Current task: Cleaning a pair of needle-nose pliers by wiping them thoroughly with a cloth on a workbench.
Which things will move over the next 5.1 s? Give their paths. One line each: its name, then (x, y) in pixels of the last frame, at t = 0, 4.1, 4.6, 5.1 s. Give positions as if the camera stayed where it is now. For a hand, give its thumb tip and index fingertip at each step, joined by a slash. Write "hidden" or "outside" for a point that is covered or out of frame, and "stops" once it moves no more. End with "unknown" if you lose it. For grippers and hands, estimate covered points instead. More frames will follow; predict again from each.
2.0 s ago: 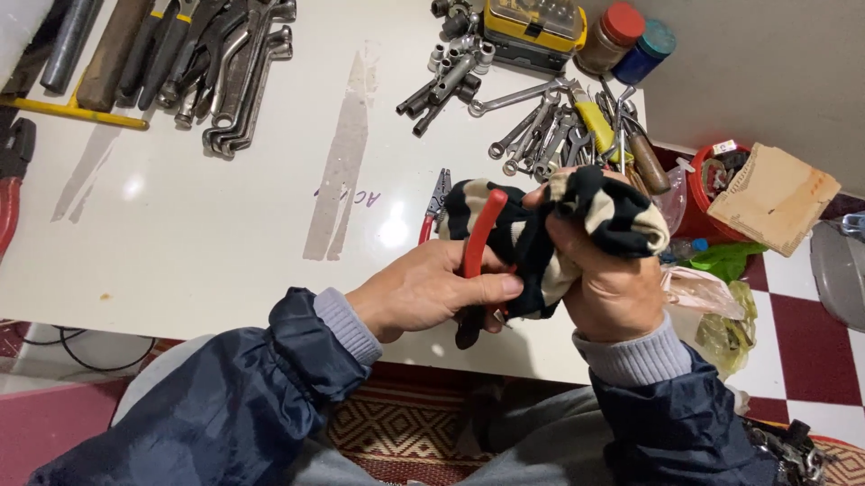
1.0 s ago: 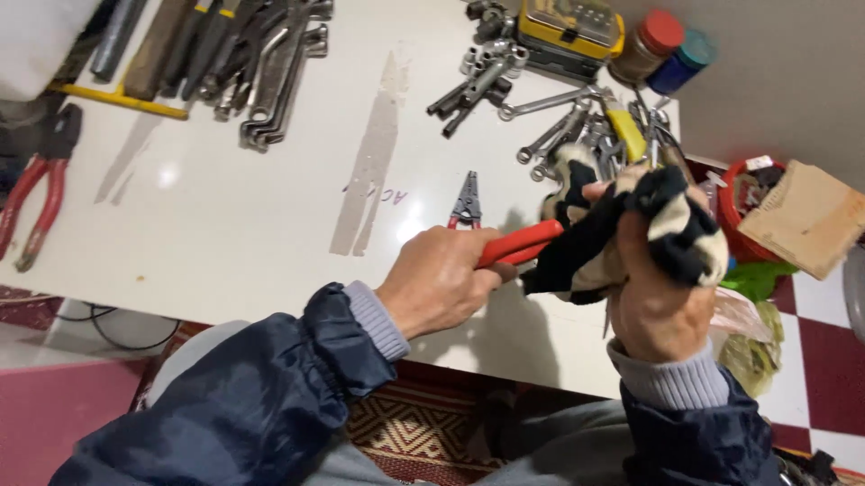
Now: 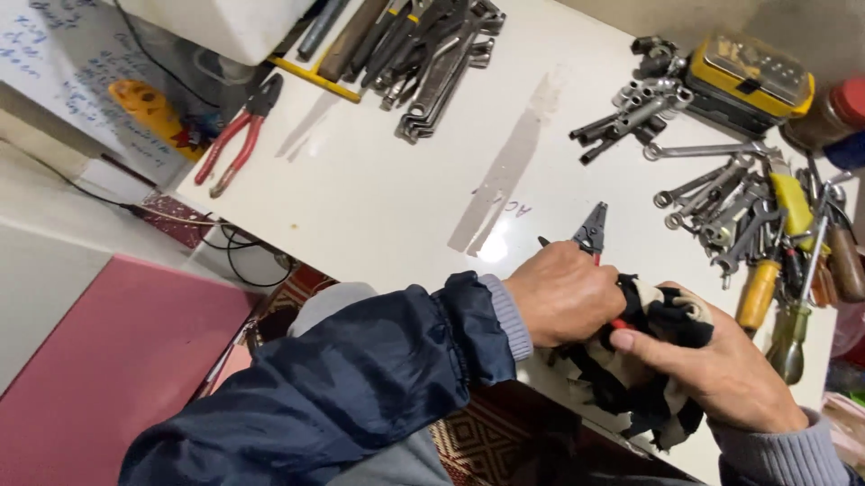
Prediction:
red-handled combination pliers: (588, 290) (260, 115) (285, 130) (285, 130)
black and cream striped cloth: (639, 358) hidden hidden (733, 354)
left hand: (601, 305)/(585, 306) (270, 112)/(238, 96) (550, 244)/(525, 232) (572, 277)/(550, 271)

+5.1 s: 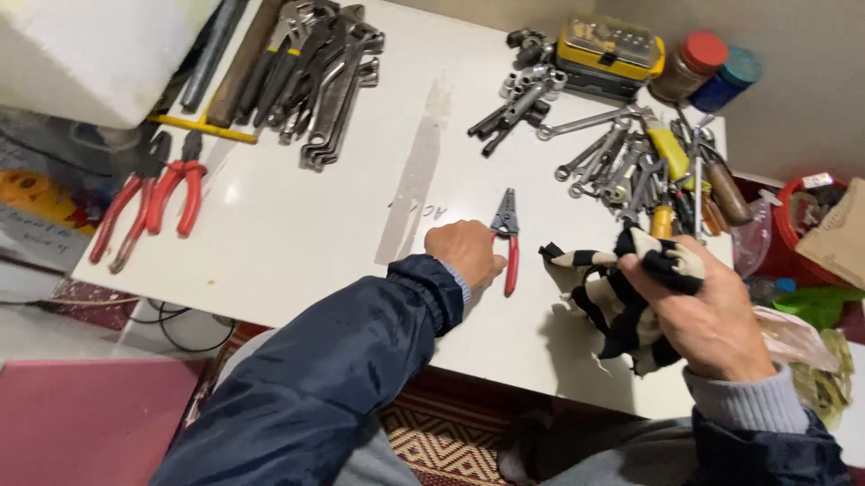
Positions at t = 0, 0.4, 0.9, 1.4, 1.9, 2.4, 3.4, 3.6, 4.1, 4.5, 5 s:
red-handled wire stripper pliers with pointed black jaws: (504, 235) (504, 235) (515, 214) (521, 203) (544, 210) (543, 218) (555, 239) (552, 240) (551, 263) stops
black and cream striped cloth: (629, 294) (602, 296) (570, 298) (628, 265) (542, 281) (540, 293) (614, 249) (579, 251) (593, 238) (589, 232) (581, 241)
left hand: (492, 258)/(471, 257) (493, 251)/(478, 253) (514, 216)/(510, 228) (488, 176)/(500, 218) (515, 188)/(528, 225) (515, 195)/(521, 234) (521, 202)/(546, 254) (526, 197)/(567, 260) (530, 214)/(547, 275) (526, 212)/(546, 282) (526, 211)/(544, 283)
right hand: (628, 267)/(645, 281) (586, 291)/(594, 265) (544, 336)/(557, 271) (618, 245)/(639, 219) (539, 298)/(546, 252) (541, 304)/(533, 276) (614, 239)/(625, 206) (565, 270)/(569, 243) (577, 256)/(577, 234) (577, 248)/(576, 231) (572, 260)/(566, 244)

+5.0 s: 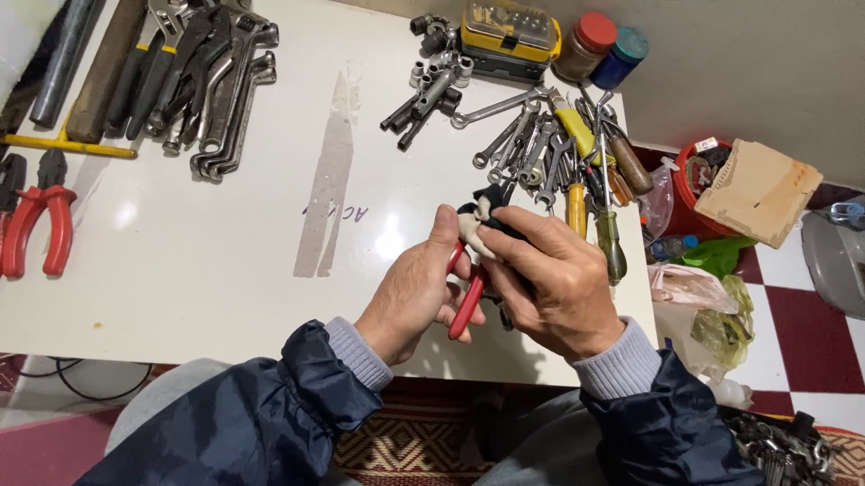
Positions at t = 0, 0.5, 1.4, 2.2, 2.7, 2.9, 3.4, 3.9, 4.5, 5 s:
red-handled wire stripper pliers with pointed black jaws: (472, 258) (480, 250) (487, 265) (492, 255) (491, 252) (483, 250) (485, 249) (486, 255) (477, 259) (482, 253)
black and cream striped cloth: (495, 232) (517, 238) (518, 245) (548, 230) (542, 225) (511, 241) (521, 240) (520, 231) (498, 227) (515, 218)
left hand: (438, 208)/(466, 277) (448, 215)/(466, 274) (462, 224)/(473, 282) (462, 225)/(475, 282) (460, 225)/(474, 281) (453, 223)/(467, 275) (454, 222)/(470, 279) (465, 228)/(476, 288) (452, 219)/(471, 285) (458, 227)/(474, 284)
right hand: (489, 251)/(481, 237) (522, 231)/(519, 199) (521, 238)/(524, 213) (554, 198)/(554, 179) (543, 186)/(541, 168) (516, 229)/(517, 209) (525, 221)/(525, 203) (521, 198)/(519, 183) (495, 216)/(493, 199) (522, 206)/(523, 187)

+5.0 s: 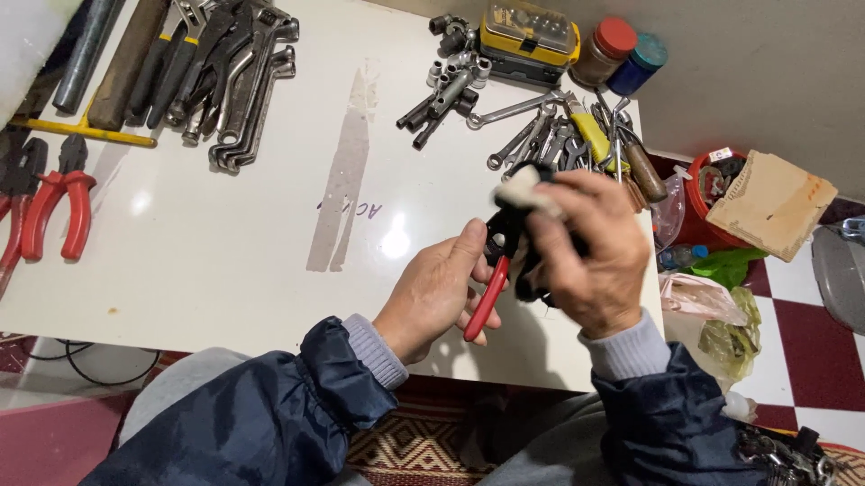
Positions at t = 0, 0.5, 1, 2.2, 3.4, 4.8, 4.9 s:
red-handled wire stripper pliers with pointed black jaws: (496, 252) (495, 255) (497, 251) (489, 261) (513, 257) (494, 238) (500, 241)
black and cream striped cloth: (530, 219) (519, 229) (529, 230) (515, 245) (553, 258) (529, 256) (542, 248)
left hand: (473, 226)/(486, 283) (464, 217)/(480, 275) (464, 216)/(479, 274) (466, 215)/(483, 283) (484, 232)/(497, 280) (465, 225)/(485, 251) (470, 229)/(490, 254)
right hand: (537, 206)/(540, 187) (518, 223)/(515, 209) (527, 213)/(525, 203) (510, 233)/(501, 222) (554, 214)/(567, 180) (530, 219)/(528, 200) (546, 209)/(545, 189)

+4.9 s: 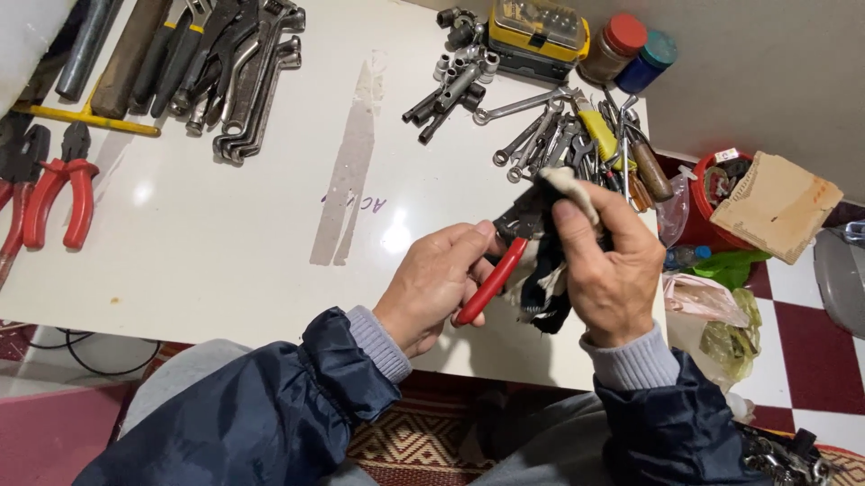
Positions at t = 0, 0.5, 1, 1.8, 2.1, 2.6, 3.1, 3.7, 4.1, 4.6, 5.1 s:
red-handled wire stripper pliers with pointed black jaws: (508, 238) (513, 246) (512, 243) (477, 206) (483, 217) (468, 203) (473, 205) (479, 208) (486, 232) (493, 241) (513, 242)
black and cream striped cloth: (551, 246) (558, 246) (573, 233) (475, 288) (505, 260) (465, 288) (469, 290) (474, 281) (521, 252) (521, 257) (553, 229)
left hand: (478, 225)/(497, 251) (486, 234)/(499, 261) (486, 232)/(500, 258) (449, 203)/(469, 224) (455, 205)/(476, 232) (440, 200)/(463, 218) (447, 201)/(469, 220) (456, 203)/(472, 223) (468, 210)/(480, 236) (525, 255)/(514, 255) (536, 290)/(522, 269)
right hand: (558, 206)/(556, 186) (564, 202)/(561, 184) (585, 188)/(584, 170) (472, 277)/(466, 261) (496, 243)/(490, 229) (466, 286)/(457, 264) (464, 281)/(458, 265) (470, 280)/(463, 260) (507, 232)/(504, 205) (510, 234)/(510, 210) (565, 200)/(551, 176)

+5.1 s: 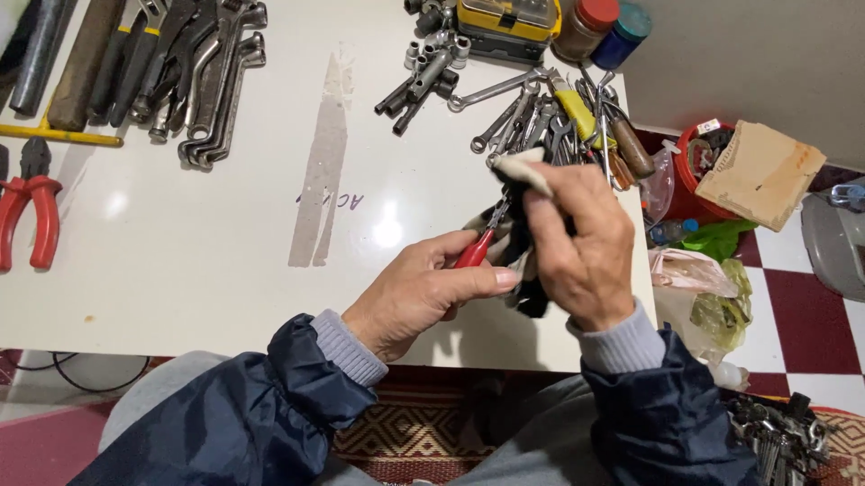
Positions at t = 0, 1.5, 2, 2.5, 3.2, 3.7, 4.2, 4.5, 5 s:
red-handled wire stripper pliers with pointed black jaws: (485, 235) (484, 240) (485, 252) (491, 244) (493, 250) (490, 248) (482, 257) (477, 260) (492, 248)
black and cream striped cloth: (523, 219) (528, 222) (507, 228) (526, 228) (537, 222) (535, 218) (505, 227) (502, 231) (546, 217)
left hand: (509, 282)/(497, 261) (502, 265)/(508, 263) (463, 207)/(498, 255) (461, 211)/(495, 258) (462, 212)/(500, 262) (460, 214)/(497, 262) (470, 222)/(491, 280) (471, 218)/(487, 284) (469, 216)/(496, 262)
right hand: (533, 188)/(517, 165) (528, 195)/(528, 179) (505, 225)/(499, 213) (519, 209)/(520, 183) (531, 189)/(527, 173) (533, 192)/(527, 180) (508, 209)/(497, 208) (499, 218)/(487, 214) (551, 179)/(555, 152)

